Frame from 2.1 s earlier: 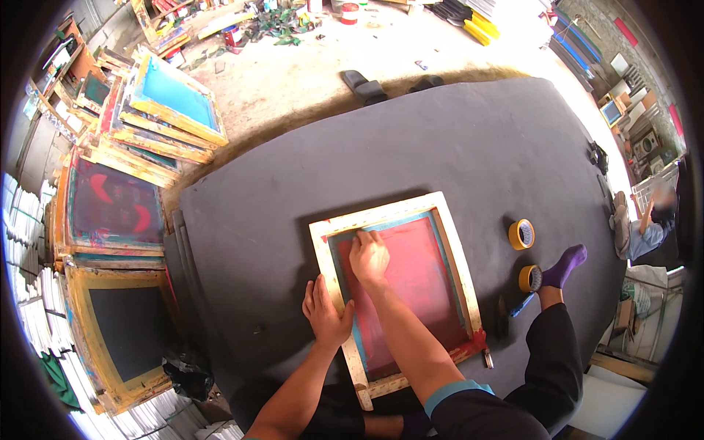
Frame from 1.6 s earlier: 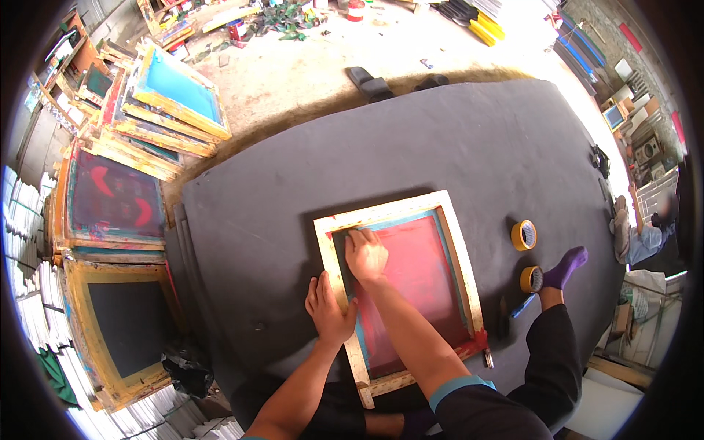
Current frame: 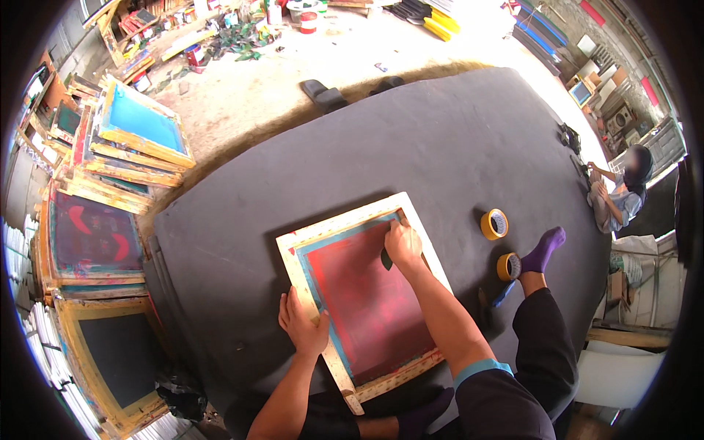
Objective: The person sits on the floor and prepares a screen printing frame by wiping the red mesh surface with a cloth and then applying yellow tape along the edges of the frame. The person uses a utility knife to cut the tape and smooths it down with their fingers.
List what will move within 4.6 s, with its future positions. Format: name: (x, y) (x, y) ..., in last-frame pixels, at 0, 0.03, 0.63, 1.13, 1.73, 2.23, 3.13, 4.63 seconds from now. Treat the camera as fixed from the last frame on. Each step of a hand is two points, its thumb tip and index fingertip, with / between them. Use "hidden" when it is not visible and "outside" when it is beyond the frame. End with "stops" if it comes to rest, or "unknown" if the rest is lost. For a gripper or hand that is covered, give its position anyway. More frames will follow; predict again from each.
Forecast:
small green cloth: (386, 256) (385, 261) (389, 258) (397, 214) (328, 241) (320, 244) (357, 232) (329, 299)
left hand: (324, 313)/(292, 289) (324, 314)/(291, 290) (324, 312)/(292, 286) (325, 311)/(293, 287) (328, 312)/(296, 286) (327, 309)/(298, 285) (320, 302)/(298, 285) (313, 301)/(294, 283)
right hand: (390, 233)/(392, 231) (389, 235)/(391, 234) (394, 233)/(396, 215) (390, 225)/(391, 215) (321, 251)/(319, 246) (315, 257)/(313, 250) (355, 241)/(357, 237) (334, 302)/(331, 299)

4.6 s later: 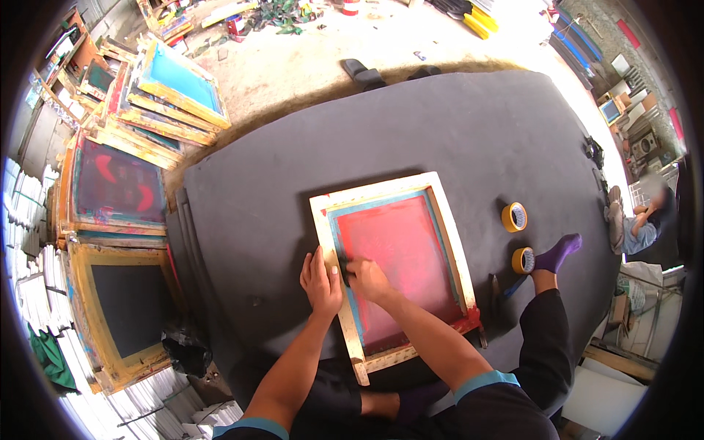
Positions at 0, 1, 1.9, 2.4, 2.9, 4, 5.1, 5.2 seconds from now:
small green cloth: (348, 271) (409, 192) (438, 220) (446, 282) (429, 269) (347, 230) (376, 286) (395, 237)
right hand: (352, 274)/(349, 271) (402, 211)/(396, 197) (423, 231)/(426, 228) (435, 268)/(436, 268) (423, 246)/(427, 247) (347, 249)/(347, 250) (379, 290)/(379, 286) (395, 251)/(395, 249)

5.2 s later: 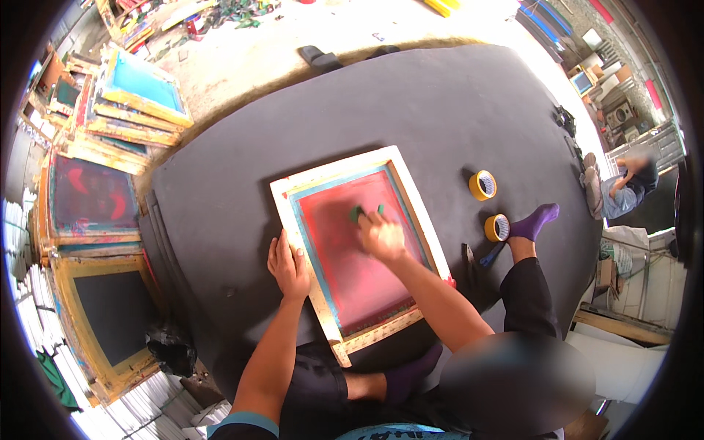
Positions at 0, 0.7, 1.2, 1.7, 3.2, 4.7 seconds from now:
wooden screen printing frame with red mesh: (361, 250) (361, 250) (362, 248) (356, 246) (364, 248) (311, 207)
small green cloth: (364, 214) (412, 222) (425, 253) (403, 242) (367, 261) (353, 267)
left hand: (298, 250)/(283, 232) (301, 250)/(285, 230) (301, 249)/(280, 229) (312, 281)/(287, 258) (315, 278)/(288, 256) (257, 242)/(288, 185)
right hand: (365, 229)/(365, 227) (411, 239)/(414, 238) (422, 270)/(425, 264) (408, 237)/(407, 236) (376, 270)/(372, 263) (357, 269)/(359, 268)

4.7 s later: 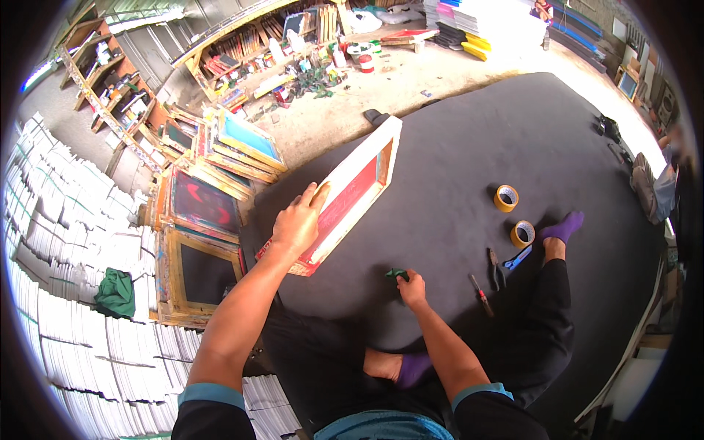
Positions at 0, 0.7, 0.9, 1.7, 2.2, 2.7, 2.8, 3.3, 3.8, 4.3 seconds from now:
wooden screen printing frame with red mesh: (341, 200) (360, 210) (372, 200) (432, 249) (402, 220) (404, 256) stops
small green cloth: (397, 275) (394, 276) (392, 261) (420, 276) (464, 243) (431, 255) (399, 267) (387, 298) (377, 256) (385, 281)
left hand: (310, 219)/(327, 186) (316, 239)/(335, 206) (312, 254)/(329, 223) (357, 267)/(382, 254) (349, 256)/(338, 223) (360, 274)/(350, 250) (358, 274)/(349, 255) (355, 282)/(350, 266) stops
right hand: (399, 276)/(403, 277) (394, 271)/(393, 264) (395, 257)/(396, 244) (432, 245)/(427, 237) (474, 239)/(472, 240) (446, 264)/(446, 259) (415, 280)/(412, 273) (402, 308)/(397, 307) (388, 267)/(384, 264) (397, 294)/(398, 290)

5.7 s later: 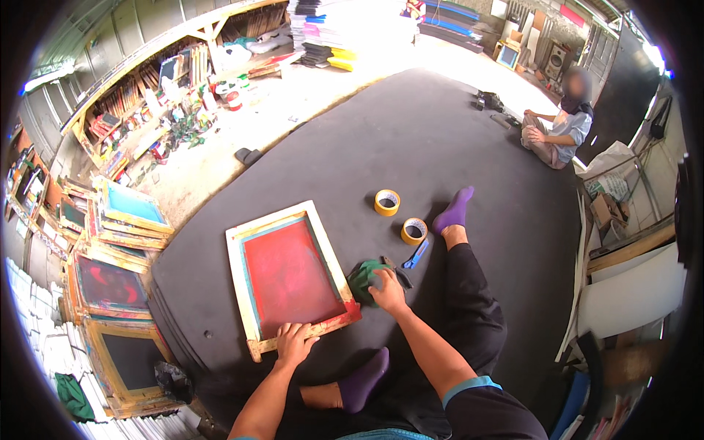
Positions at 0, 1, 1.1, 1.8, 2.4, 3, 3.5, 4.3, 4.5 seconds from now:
small green cloth: (366, 279) (365, 278) (367, 278) (391, 262) stops
yellow tape roll: (414, 231) (414, 231) (414, 231) (414, 234) (373, 275) (324, 313) (309, 342) (297, 341) (297, 336)
left hand: (318, 340)/(309, 327) (318, 340)/(309, 330) (319, 341)/(310, 330) (329, 338)/(320, 326) (323, 335)/(316, 321) (336, 311)/(319, 283) (327, 352)/(286, 309) (320, 351)/(271, 306) (315, 345)/(277, 296)
right hand: (371, 288)/(377, 272) (373, 293)/(371, 287) (377, 291)/(374, 286) (411, 249)/(417, 242) (381, 284)/(383, 285) (351, 319)/(345, 310) (331, 334)/(326, 331) (324, 338)/(322, 335) (323, 338)/(321, 334)

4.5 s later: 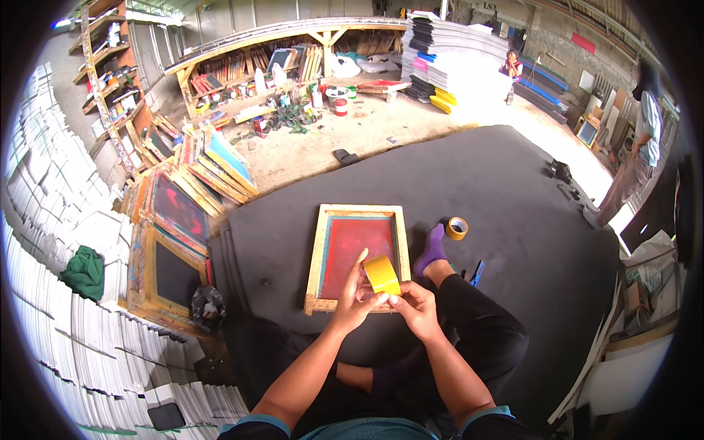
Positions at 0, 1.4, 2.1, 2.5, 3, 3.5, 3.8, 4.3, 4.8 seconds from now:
left hand: (386, 295)/(367, 253) (375, 266)/(377, 279) (377, 270)/(378, 284) (375, 273)/(370, 281) (379, 276)/(375, 281) (382, 278)/(378, 280) (383, 279)/(378, 281) (384, 282)/(382, 287) (382, 285)/(383, 288)
right hand: (390, 297)/(389, 294) (393, 280)/(381, 264) (392, 286)/(384, 273) (396, 281)/(398, 275) (398, 284)/(397, 279) (401, 287)/(400, 285) (401, 290)/(405, 287) (403, 295)/(405, 290) (400, 294)/(402, 295)

